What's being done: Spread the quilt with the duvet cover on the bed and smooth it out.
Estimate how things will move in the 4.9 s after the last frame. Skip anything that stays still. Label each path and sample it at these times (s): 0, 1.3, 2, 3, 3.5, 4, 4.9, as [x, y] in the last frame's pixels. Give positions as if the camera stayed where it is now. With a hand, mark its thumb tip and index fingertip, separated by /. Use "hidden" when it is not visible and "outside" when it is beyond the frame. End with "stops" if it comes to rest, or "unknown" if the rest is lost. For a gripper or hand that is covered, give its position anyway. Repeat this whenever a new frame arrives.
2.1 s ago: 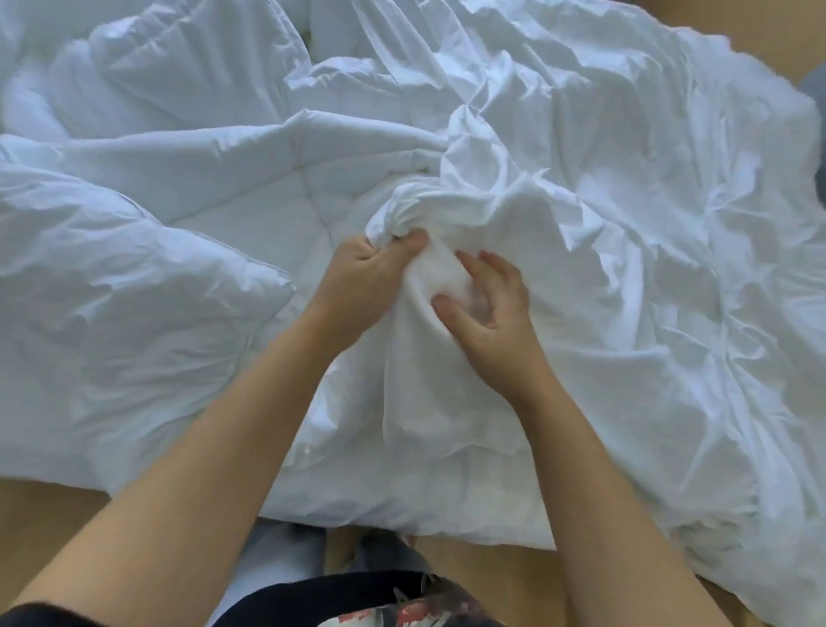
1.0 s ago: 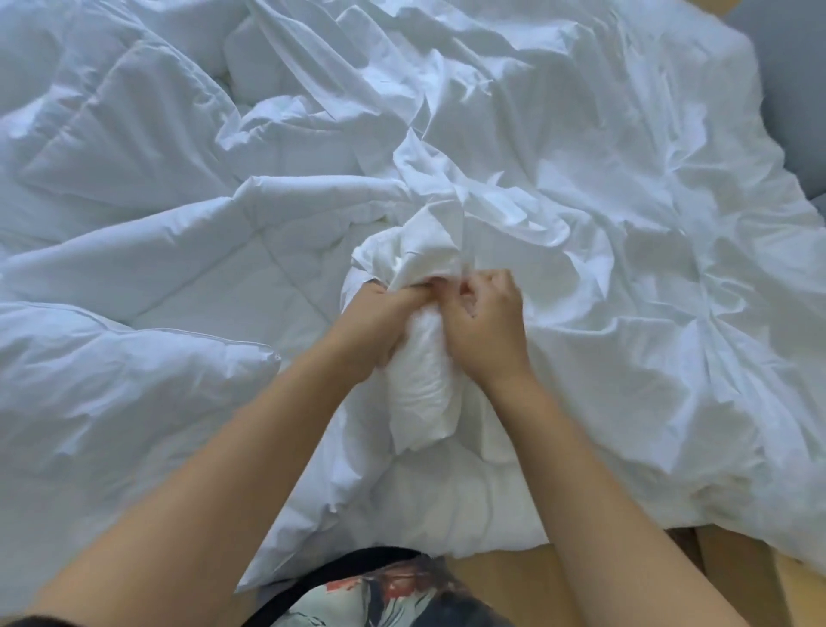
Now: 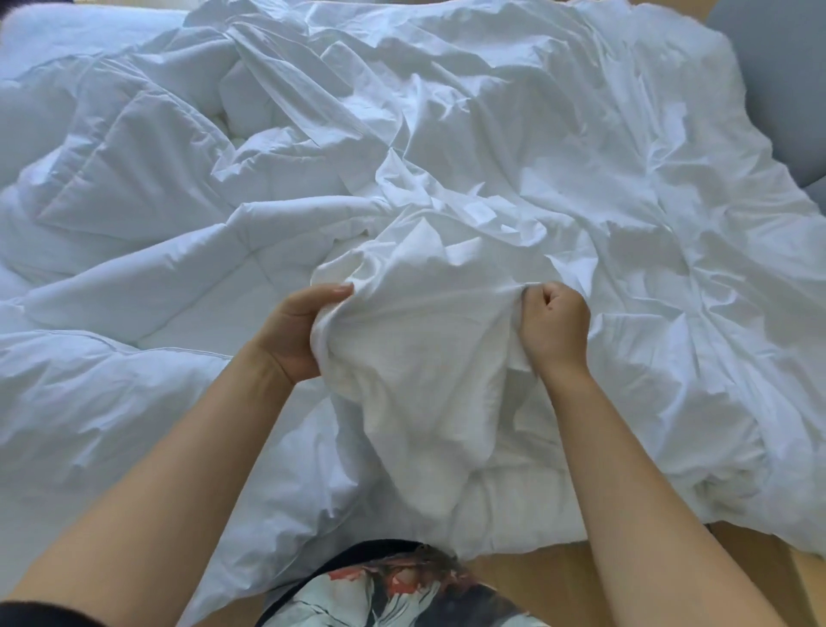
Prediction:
white duvet cover: [568, 259] [541, 250] [506, 262] [360, 320] [430, 313] [440, 320] [429, 320]
white quilt: [181, 291] [181, 291] [181, 291] outside [102, 320] [112, 331] [75, 352]
left hand: [354, 306]/[393, 295] [406, 369]/[423, 345] [384, 362]/[389, 344] [254, 227]/[242, 219] [307, 380]/[331, 378] [302, 423]/[328, 423] [275, 345]/[304, 345]
right hand: [536, 289]/[546, 312] [425, 266]/[444, 291] [337, 342]/[354, 350] [201, 458]/[219, 441] [308, 381]/[317, 358] [277, 391]/[321, 376] [318, 356]/[317, 383]

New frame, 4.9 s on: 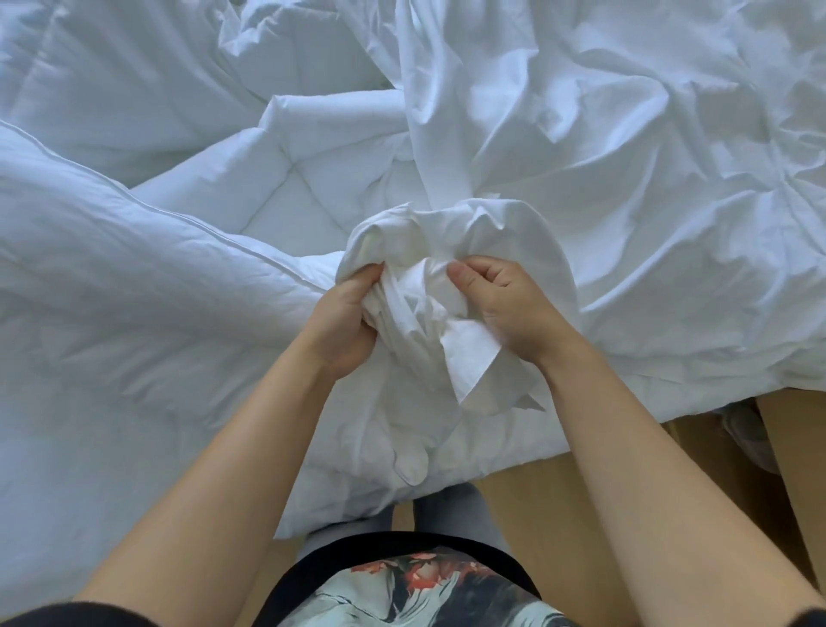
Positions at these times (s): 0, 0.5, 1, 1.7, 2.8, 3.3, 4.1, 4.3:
white duvet cover: [594, 194] [576, 185] [589, 196] [573, 213] outside outside outside outside
white quilt: [194, 271] [194, 274] [220, 261] [231, 286] hidden outside [709, 88] [667, 111]
left hand: [383, 255]/[412, 252] [419, 280]/[425, 273] [429, 264]/[429, 266] [427, 348]/[410, 305] outside outside outside outside
right hand: [448, 259]/[442, 293] [445, 260]/[460, 266] [474, 257]/[501, 290] [441, 301]/[417, 280] outside outside outside outside

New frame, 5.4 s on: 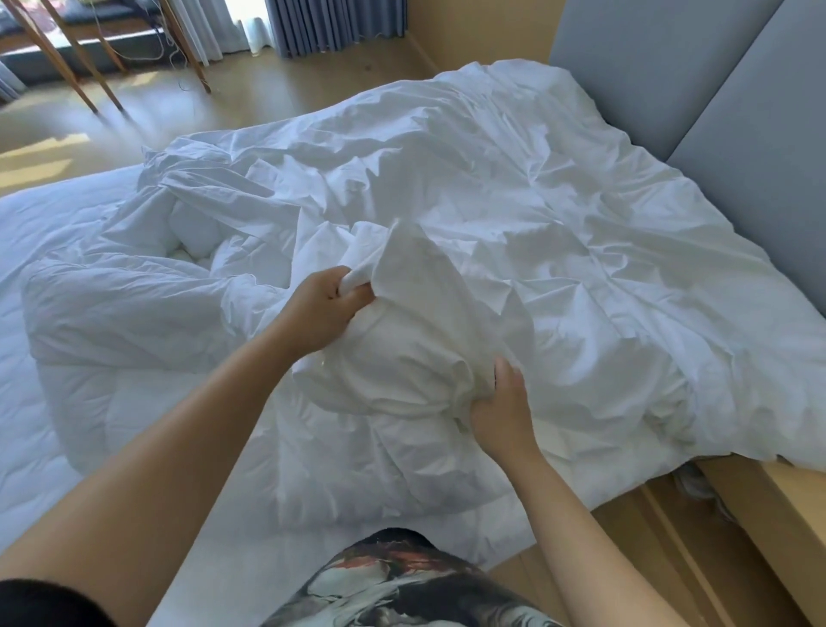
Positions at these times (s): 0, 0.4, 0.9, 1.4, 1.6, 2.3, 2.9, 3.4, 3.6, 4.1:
white duvet cover: [516, 259] [508, 256] [492, 247] [479, 252] [478, 254] [484, 254] [529, 207] [667, 165] [634, 185] [645, 196]
white quilt: [206, 336] [193, 343] [174, 350] [156, 355] [159, 360] [183, 373] [360, 338] [533, 190] [534, 233] [534, 228]
left hand: [376, 284]/[356, 305] [382, 281]/[364, 298] [358, 275]/[368, 305] [317, 286]/[298, 316] [342, 287]/[329, 277] [386, 313]/[353, 280] [445, 326]/[438, 319] [665, 136]/[655, 148] [656, 204]/[641, 204] [661, 225]/[636, 194]
right hand: [474, 394]/[468, 368] [411, 308]/[419, 315] [432, 287]/[443, 288] [387, 302]/[381, 312] [399, 300]/[390, 304] [406, 324]/[415, 312] [527, 251]/[526, 234] [746, 179]/[740, 176] [717, 229]/[713, 235] [667, 218]/[693, 206]

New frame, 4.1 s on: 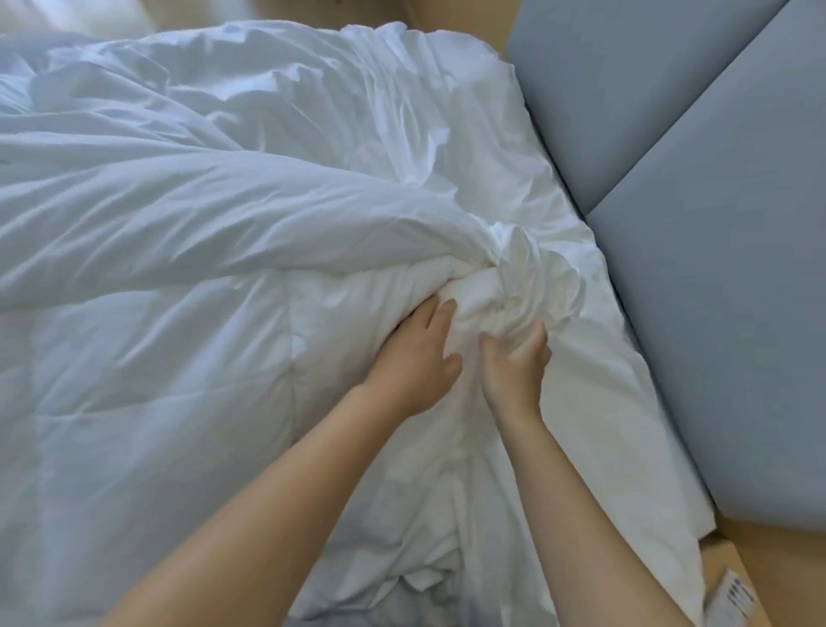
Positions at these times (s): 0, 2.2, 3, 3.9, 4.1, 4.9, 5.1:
white duvet cover: [503, 271] [460, 132] [213, 216] [207, 262] [199, 282] [242, 300] [205, 313]
white quilt: [219, 323] [267, 30] [285, 87] [217, 122] stops
left hand: [461, 343]/[446, 284] [384, 116]/[378, 98] [335, 163]/[329, 132] [165, 285]/[129, 300] [116, 310]/[65, 319] [212, 262]/[202, 282] [150, 284]/[131, 305]
right hand: [482, 329]/[533, 315] [389, 139]/[389, 135] [340, 154]/[337, 113] [235, 250]/[248, 223] [222, 316]/[237, 317] [241, 281]/[254, 250] [210, 300]/[212, 298]

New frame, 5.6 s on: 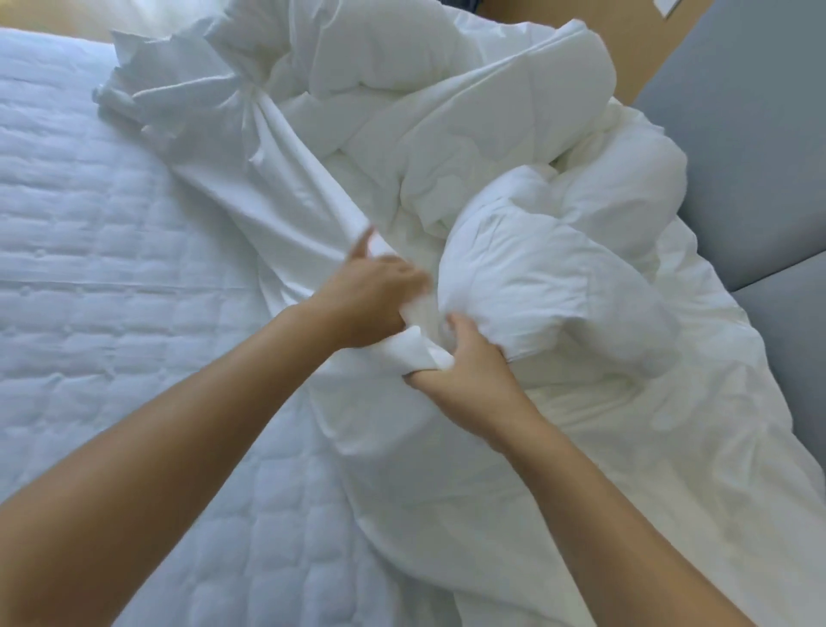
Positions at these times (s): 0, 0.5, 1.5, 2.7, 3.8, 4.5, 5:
white duvet cover: [413, 388] [500, 410] [634, 243] [598, 333] [641, 324] [635, 343] [661, 363]
left hand: [405, 299]/[423, 274] [469, 348]/[430, 335] [736, 42]/[711, 43] [611, 290]/[574, 276] [707, 262]/[653, 249] [685, 292]/[677, 288] [707, 337]/[711, 325]
right hand: [404, 367]/[421, 328] [547, 365]/[615, 363] [770, 231]/[766, 261] [666, 341]/[633, 353] [711, 314]/[735, 325] [704, 365]/[711, 365] [725, 399]/[738, 403]

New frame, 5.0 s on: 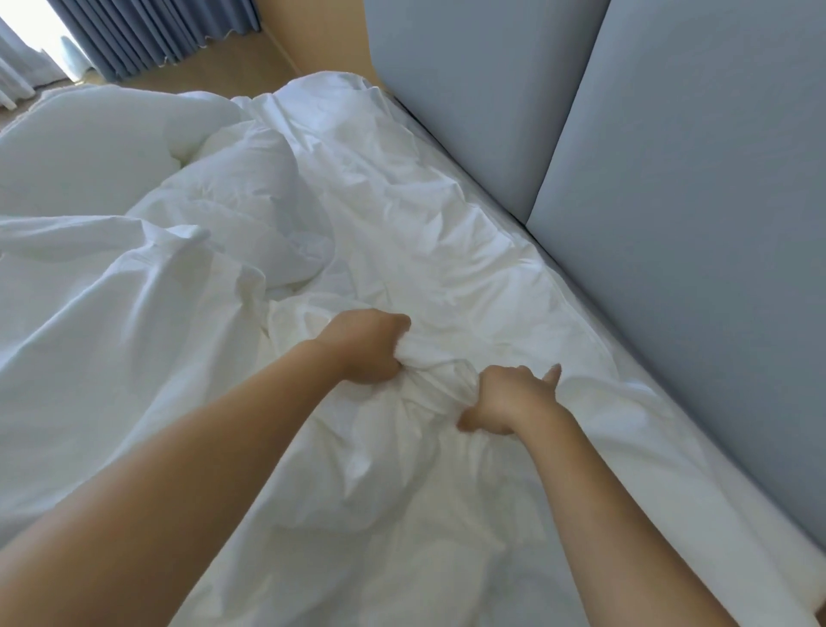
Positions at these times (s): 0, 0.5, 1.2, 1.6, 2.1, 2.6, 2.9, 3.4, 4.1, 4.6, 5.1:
white duvet cover: [400, 388] [390, 394] [403, 398] [406, 406] [385, 399] [412, 410] [399, 408] [389, 412] [400, 434] [392, 421] [390, 422]
left hand: [398, 354]/[400, 336] [379, 340]/[417, 279] [397, 352]/[389, 357] [398, 348]/[388, 358] [316, 301]/[307, 307] [425, 380]/[396, 397] [372, 348]/[335, 378] [380, 343]/[350, 341] [422, 386]/[399, 371] [391, 383]/[397, 383] [388, 373]/[398, 372]
right hand: [455, 411]/[478, 403] [432, 354]/[456, 331] [450, 334]/[447, 339] [453, 336]/[452, 348] [441, 349]/[452, 369] [442, 370]/[438, 361] [442, 368]/[441, 374] [421, 356]/[426, 359] [438, 331]/[407, 352] [430, 393]/[418, 362] [407, 368]/[393, 356]

